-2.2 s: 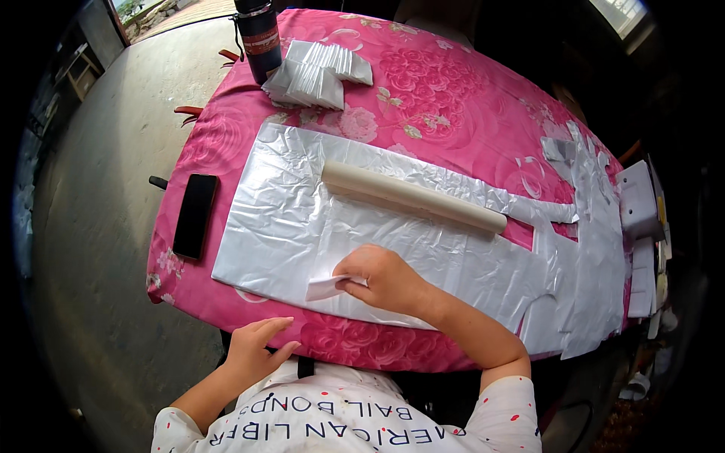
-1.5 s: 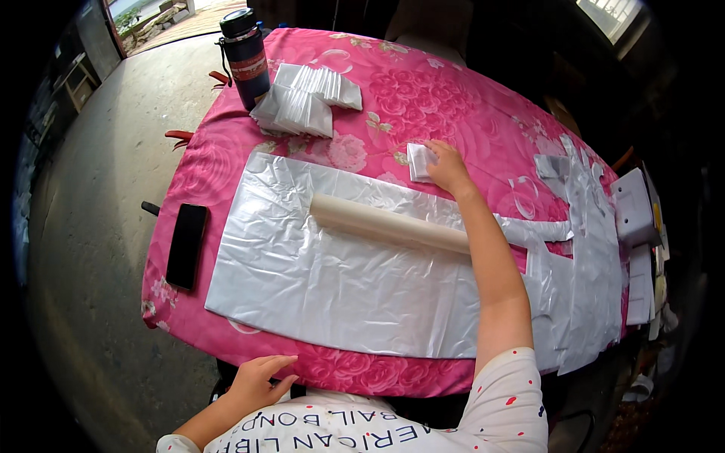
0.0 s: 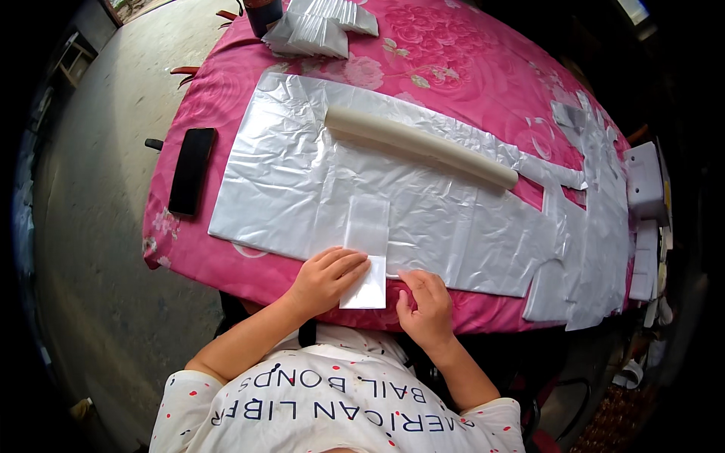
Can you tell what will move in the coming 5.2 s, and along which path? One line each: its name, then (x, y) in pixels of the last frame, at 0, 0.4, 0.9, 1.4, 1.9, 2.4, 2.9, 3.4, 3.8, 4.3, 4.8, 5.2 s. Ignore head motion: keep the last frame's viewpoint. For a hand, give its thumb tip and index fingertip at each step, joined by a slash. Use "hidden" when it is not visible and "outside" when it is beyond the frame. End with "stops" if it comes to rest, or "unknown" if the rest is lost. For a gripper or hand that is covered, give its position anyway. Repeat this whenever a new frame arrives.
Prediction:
cream plastic tube: (425, 144) (425, 144) (425, 144) (425, 144) (425, 144) (425, 144) (425, 144) (425, 144) (419, 143) (423, 215) (450, 227) (463, 235)
folded white plastic bag: (366, 251) (368, 256) (368, 231) (370, 231) (371, 230) (325, 271) (301, 313) (436, 78) stops
white plastic bag: (402, 193) (402, 193) (402, 193) (402, 193) (402, 193) (402, 193) (402, 193) (402, 193) (402, 193) (402, 193) (402, 193) (483, 219)
left hand: (350, 280)/(366, 262) (349, 281)/(365, 268) (352, 251)/(337, 210) (391, 267)/(369, 204) (385, 270)/(362, 205) (295, 322)/(302, 318) (297, 315)/(304, 299) (282, 273)/(287, 252) (301, 276)/(304, 255) (420, 272)/(427, 213) (434, 268)/(443, 213) (449, 280)/(464, 232)
right hand: (401, 295)/(396, 272) (387, 277)/(378, 266) (385, 239)/(388, 246) (382, 236)/(388, 247) (394, 252)/(406, 242) (304, 288)/(311, 238) (312, 308)/(318, 295) (438, 70)/(439, 75) (444, 152)/(450, 127) (450, 272)/(455, 240) (561, 258)/(569, 249) (566, 262)/(570, 266)

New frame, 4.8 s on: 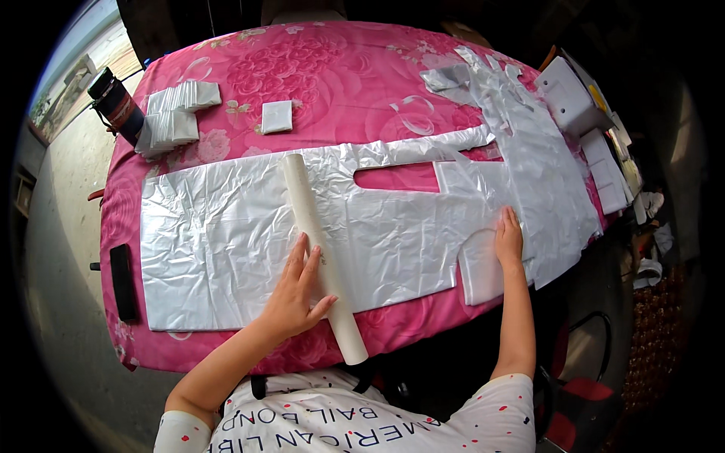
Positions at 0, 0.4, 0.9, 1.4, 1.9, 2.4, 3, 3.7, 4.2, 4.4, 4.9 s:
cream plastic tube: (321, 258) (338, 260) (333, 259) (347, 257) (360, 261) (350, 260) (350, 260) (350, 260) (350, 260) (334, 268) (257, 275)
white plastic bag: (346, 226) (362, 233) (319, 258) (275, 240) (281, 237) (288, 234) (282, 232) (272, 231) (278, 233) (270, 234) (252, 239)
left hand: (335, 299)/(317, 246) (355, 304)/(347, 253) (297, 278)/(298, 286) (189, 245)/(189, 241) (342, 276)/(340, 241) (343, 278)/(336, 241) (345, 277)/(338, 241) (318, 249)/(311, 214) (325, 178)/(329, 179) (297, 197)/(300, 187) (174, 292)/(174, 281)
right hand: (498, 221)/(504, 207) (501, 225)/(507, 226) (324, 349)/(333, 331) (356, 345)/(377, 340) (362, 344)/(386, 341) (361, 163)/(351, 160) (362, 97)/(347, 79) (268, 284)/(248, 243) (360, 293)/(355, 253) (337, 302)/(325, 258) (274, 294)/(261, 259)

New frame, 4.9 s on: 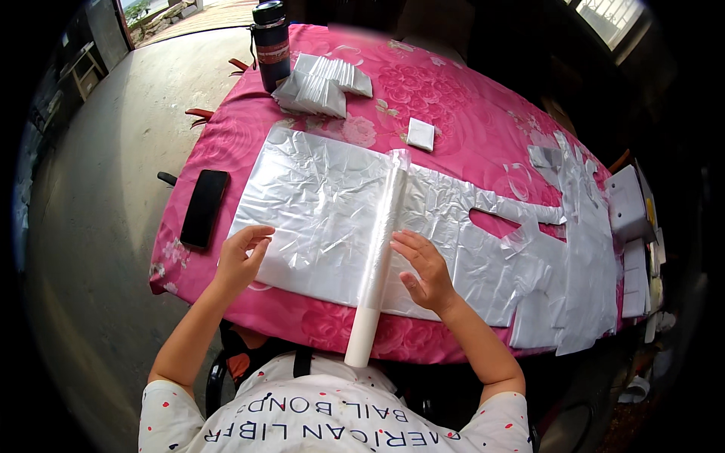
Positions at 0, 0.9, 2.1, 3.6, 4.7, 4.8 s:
cream plastic tube: (378, 258) (268, 235) (344, 259) (293, 349) (365, 266) (365, 266)
white plastic bag: (368, 226) (279, 199) (368, 216) (420, 241) (375, 233) (375, 233)
left hand: (266, 240)/(271, 231) (253, 314)/(232, 285) (325, 304)/(327, 310) (258, 371)/(267, 364) (358, 352)/(368, 305) (360, 354)/(369, 306)
right hand: (390, 280)/(387, 247) (253, 234)/(247, 204) (336, 245)/(338, 233) (473, 188)/(471, 191) (392, 243)/(397, 214) (377, 270)/(381, 237)

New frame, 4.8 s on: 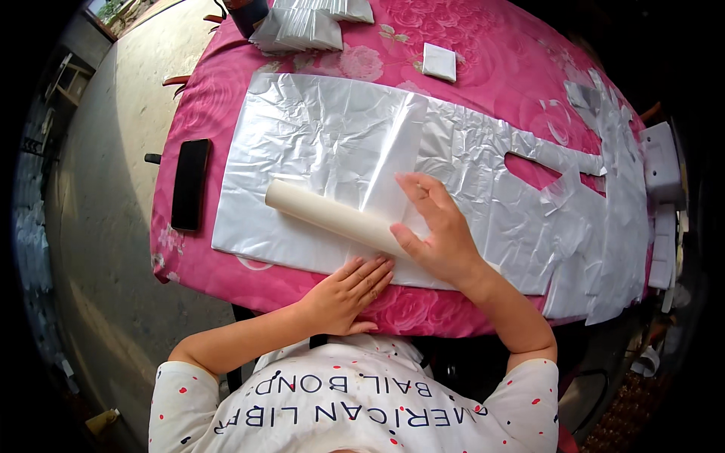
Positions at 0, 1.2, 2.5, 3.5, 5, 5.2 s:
cream plastic tube: (377, 232) (401, 131) (405, 140) stops
white plastic bag: (390, 185) (384, 203) (389, 204) (389, 198) (391, 210) (390, 211)
left hand: (379, 328)/(387, 273) (383, 332)/(401, 292) (363, 243)/(360, 203) (365, 236)/(382, 211) (405, 242)/(393, 184) (411, 251)/(391, 185)
right hand: (393, 236)/(395, 195) (412, 143)/(401, 116) (404, 238)/(402, 234) (414, 219)/(397, 199) (403, 214)/(409, 231) (402, 220)/(410, 226)

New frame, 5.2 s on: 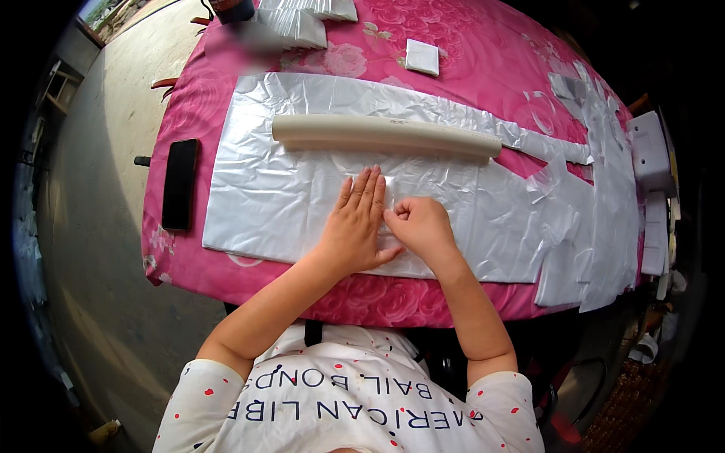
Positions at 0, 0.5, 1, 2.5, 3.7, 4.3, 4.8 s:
cream plastic tube: (390, 134) (390, 134) (390, 134) (396, 142) (469, 227) (479, 229) (477, 228)
white plastic bag: (377, 204) (365, 200) (282, 311) (433, 61) stops
white plastic bag: (417, 181) (417, 181) (417, 181) (417, 181) (482, 203) (550, 225) (402, 201)
left hand: (400, 243)/(378, 178) (366, 260)/(334, 193) (281, 320)/(288, 315) (316, 287)/(325, 262) (464, 269)/(469, 200) (472, 264)/(480, 200) (321, 195)/(323, 198)
right hand: (390, 213)/(398, 219) (369, 206)/(370, 177) (275, 321)/(268, 282) (450, 155)/(457, 133) (572, 247)/(573, 244) (519, 255)/(527, 234) (458, 306)/(483, 284)

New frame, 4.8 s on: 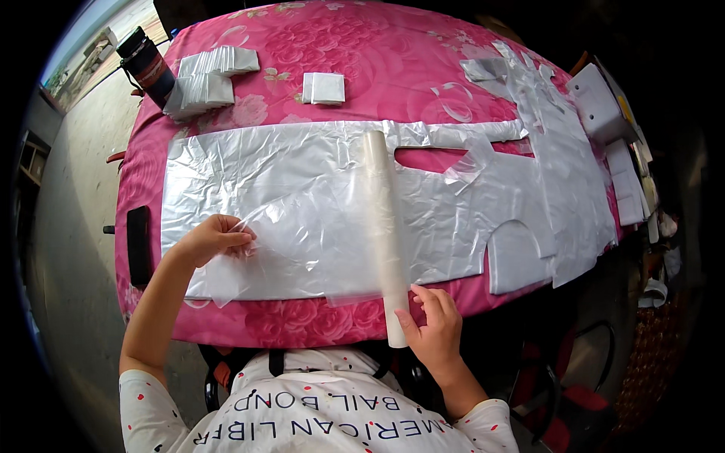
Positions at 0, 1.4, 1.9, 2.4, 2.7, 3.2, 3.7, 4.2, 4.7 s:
cream plastic tube: (386, 236) (385, 238) (385, 238) (385, 238) (385, 238) (385, 238) (382, 241) (289, 242) (227, 250)
white plastic bag: (317, 226) (319, 209) (325, 202) (309, 190) (303, 197) (306, 206) (309, 206) (281, 217) (235, 211)
right hand: (393, 314)/(415, 288) (392, 143)/(384, 163) (531, 122)/(524, 106) (204, 197)/(198, 174) (219, 259)/(196, 217) (425, 183)/(427, 182) (388, 277)/(383, 235) (272, 345)/(240, 316) (231, 279)/(206, 250)

